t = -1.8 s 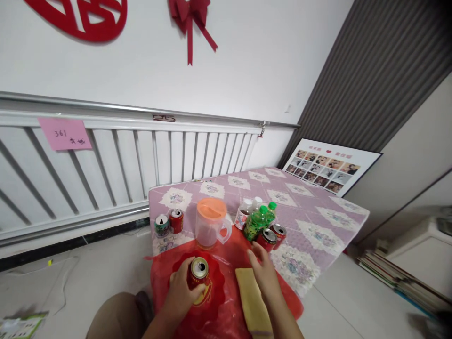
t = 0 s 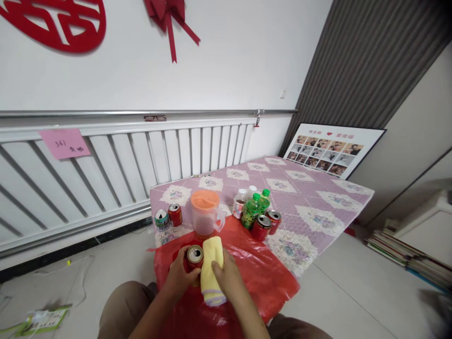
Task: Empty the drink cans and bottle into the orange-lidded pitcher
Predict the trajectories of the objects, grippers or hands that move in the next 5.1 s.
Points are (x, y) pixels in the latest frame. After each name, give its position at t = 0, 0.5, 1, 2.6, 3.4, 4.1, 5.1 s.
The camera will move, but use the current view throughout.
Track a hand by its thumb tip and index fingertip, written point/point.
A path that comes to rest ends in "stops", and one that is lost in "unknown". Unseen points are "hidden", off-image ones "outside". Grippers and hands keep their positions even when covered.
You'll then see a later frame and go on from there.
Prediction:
folded yellow cloth: (212, 269) (211, 275) (212, 284) (206, 283) (204, 286) (198, 289) (193, 295)
right hand: (216, 262)/(218, 247) (214, 268)/(218, 250) (215, 274)/(216, 259) (209, 275)/(210, 262) (207, 278)/(208, 266) (201, 282)/(208, 267) (194, 289)/(202, 274)

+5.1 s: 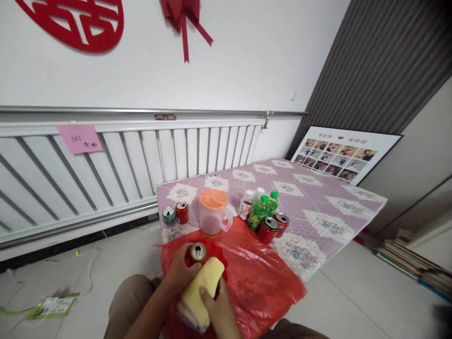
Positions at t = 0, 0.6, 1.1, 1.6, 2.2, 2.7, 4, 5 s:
red can with gold top: (198, 255) (198, 256) (198, 256) (197, 257) (200, 260) (215, 267) (310, 261) (304, 240)
folded yellow cloth: (201, 292) (241, 293) (250, 285) (248, 280) (252, 278) stops
left hand: (197, 263)/(196, 245) (198, 264)/(195, 245) (200, 263)/(190, 243) (201, 263)/(193, 245) (200, 268)/(196, 242) (213, 279)/(209, 241) (274, 295)/(277, 276) unknown
right hand: (202, 287)/(209, 272) (245, 282)/(241, 270) (259, 277)/(261, 265) (248, 286)/(249, 271) (216, 286)/(219, 256) (222, 289)/(218, 252) (302, 266)/(309, 250) (293, 241)/(303, 235)

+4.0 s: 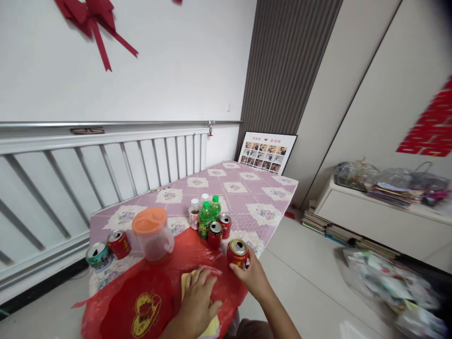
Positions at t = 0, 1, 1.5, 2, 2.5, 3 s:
red can with gold top: (237, 255) (239, 234) (238, 234) stops
folded yellow cloth: (199, 301) (199, 301) (199, 301) (199, 301) (199, 301) (192, 309)
right hand: (233, 262)/(239, 243) (233, 236)/(241, 228) (232, 237)/(240, 228) (233, 238)/(244, 229) (220, 294)/(218, 284) (214, 307)/(212, 291)

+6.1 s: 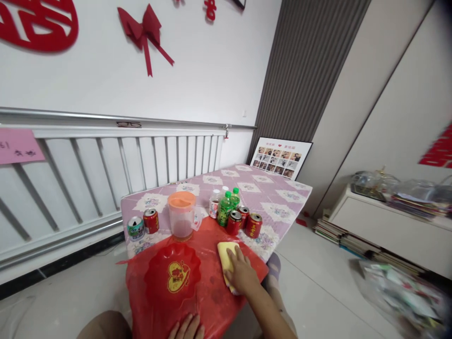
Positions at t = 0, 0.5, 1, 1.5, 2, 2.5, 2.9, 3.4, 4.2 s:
red can with silver top: (151, 220) (151, 220) (151, 220) (153, 218) (154, 219) (155, 221) (171, 257) (172, 262) (173, 260)
right hand: (230, 270)/(228, 249) (212, 259)/(206, 249) (207, 265)/(202, 261) (206, 267)/(201, 266) stops

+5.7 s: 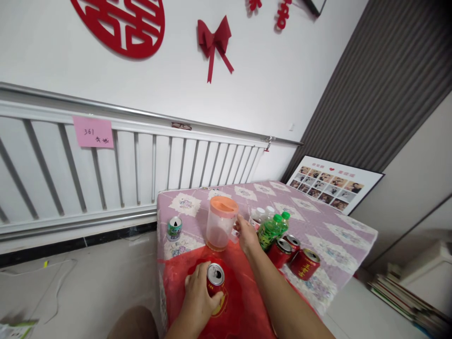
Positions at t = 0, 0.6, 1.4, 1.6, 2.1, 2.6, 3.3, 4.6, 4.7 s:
clear pitcher with orange lid: (221, 223) (260, 240) (273, 275) (269, 276) (262, 274) (259, 273) (254, 269) stops
right hand: (240, 212)/(239, 221) (285, 217)/(294, 235) (283, 244)/(294, 258) (274, 246)/(285, 258) (259, 245)/(273, 256) (254, 246)/(268, 254) (246, 244)/(260, 253) (243, 246)/(251, 252) (242, 246)/(251, 252)

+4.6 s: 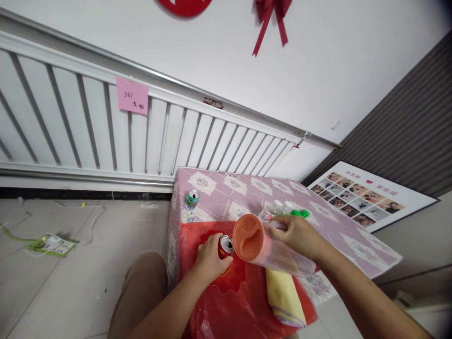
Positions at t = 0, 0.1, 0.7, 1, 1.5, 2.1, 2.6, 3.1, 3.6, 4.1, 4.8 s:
right hand: (265, 226)/(272, 234) (265, 226)/(271, 233) (264, 225)/(272, 234) (264, 225)/(275, 235) (265, 225)/(275, 235) (264, 225)/(277, 236) (265, 225)/(280, 235) (265, 225)/(281, 235) (265, 224)/(281, 236) (265, 225)/(280, 235) (265, 225)/(275, 235)

